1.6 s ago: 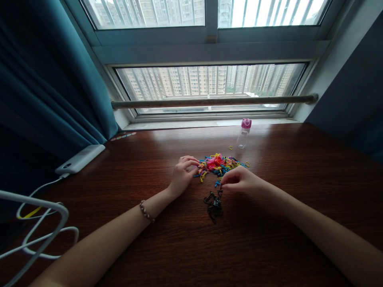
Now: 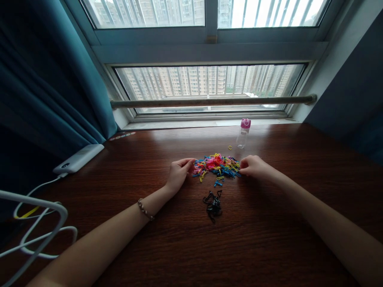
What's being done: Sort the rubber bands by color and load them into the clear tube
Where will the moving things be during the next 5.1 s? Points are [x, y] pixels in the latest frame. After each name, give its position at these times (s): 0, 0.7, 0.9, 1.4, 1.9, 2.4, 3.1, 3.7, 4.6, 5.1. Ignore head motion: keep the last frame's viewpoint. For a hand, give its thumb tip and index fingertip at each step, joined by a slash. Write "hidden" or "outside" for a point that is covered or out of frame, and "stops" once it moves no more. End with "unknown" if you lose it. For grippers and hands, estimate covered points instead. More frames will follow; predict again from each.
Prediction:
black rubber band: hidden [237, 169] [224, 180] [213, 200] hidden hidden hidden hidden hidden hidden
left hand: [195, 161]/[197, 161] [195, 164]/[196, 157] [196, 162]/[196, 157] [195, 161]/[195, 161] [209, 197]/[224, 193] [210, 182]/[220, 178] [211, 186]/[219, 179] [214, 189]/[219, 175] [200, 167]/[200, 167] [198, 164]/[197, 169]
right hand: [242, 172]/[242, 174] [239, 170]/[239, 171] [227, 183]/[225, 184] [219, 202]/[215, 202] [235, 159]/[234, 162] [240, 172]/[240, 171] [239, 163]/[240, 165] [240, 173]/[240, 169] [228, 180]/[228, 180] [230, 177]/[230, 178]

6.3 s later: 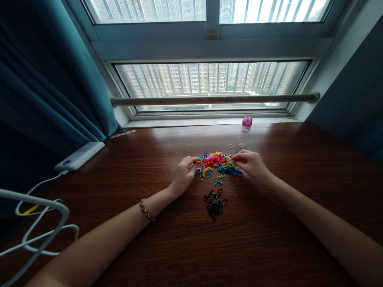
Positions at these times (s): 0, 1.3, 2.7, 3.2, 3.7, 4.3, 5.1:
left hand: [198, 164]/[203, 161] [202, 170]/[206, 167] [192, 163]/[194, 162] [197, 175]/[197, 174] [197, 171]/[197, 170] [201, 177]/[199, 176] [196, 168]/[194, 167]
right hand: [234, 161]/[231, 161] [236, 157]/[232, 158] [239, 164]/[240, 163] [221, 187]/[218, 188] [225, 179]/[223, 181] [230, 171]/[229, 171] [231, 164]/[231, 164]

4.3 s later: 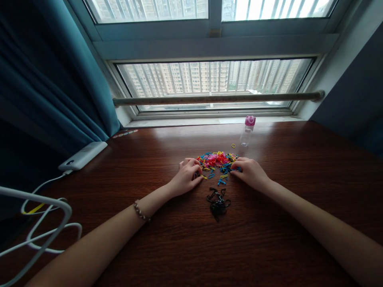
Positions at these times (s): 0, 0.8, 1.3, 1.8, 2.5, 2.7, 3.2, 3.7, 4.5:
bunch of black rubber bands: [218, 204] [218, 204] [218, 204] [218, 204] [221, 210] [225, 217] stops
left hand: [203, 177]/[201, 176] [198, 168]/[196, 167] [199, 170]/[197, 168] [204, 176]/[206, 174] [218, 221]/[230, 210] [220, 229]/[234, 220] [219, 224]/[233, 210] [224, 173]/[225, 172] [217, 164]/[218, 164]
right hand: [233, 171]/[232, 171] [234, 164]/[234, 164] [231, 168]/[232, 166] [233, 163]/[230, 163] [233, 169]/[228, 165] [233, 170]/[228, 167] [231, 169]/[227, 164] [235, 163]/[232, 162] [234, 162]/[231, 163]

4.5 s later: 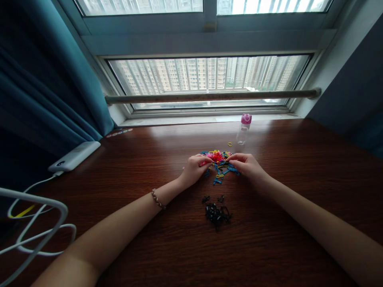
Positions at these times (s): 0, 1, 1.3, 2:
black rubber band: [227, 163] [222, 205] hidden hidden
left hand: [212, 164]/[214, 163] [210, 162]/[211, 161] [211, 163]/[208, 155] [230, 213]/[230, 206]
right hand: [230, 162]/[227, 163] [225, 204]/[222, 204] [226, 170]/[222, 172] [225, 173]/[220, 175]

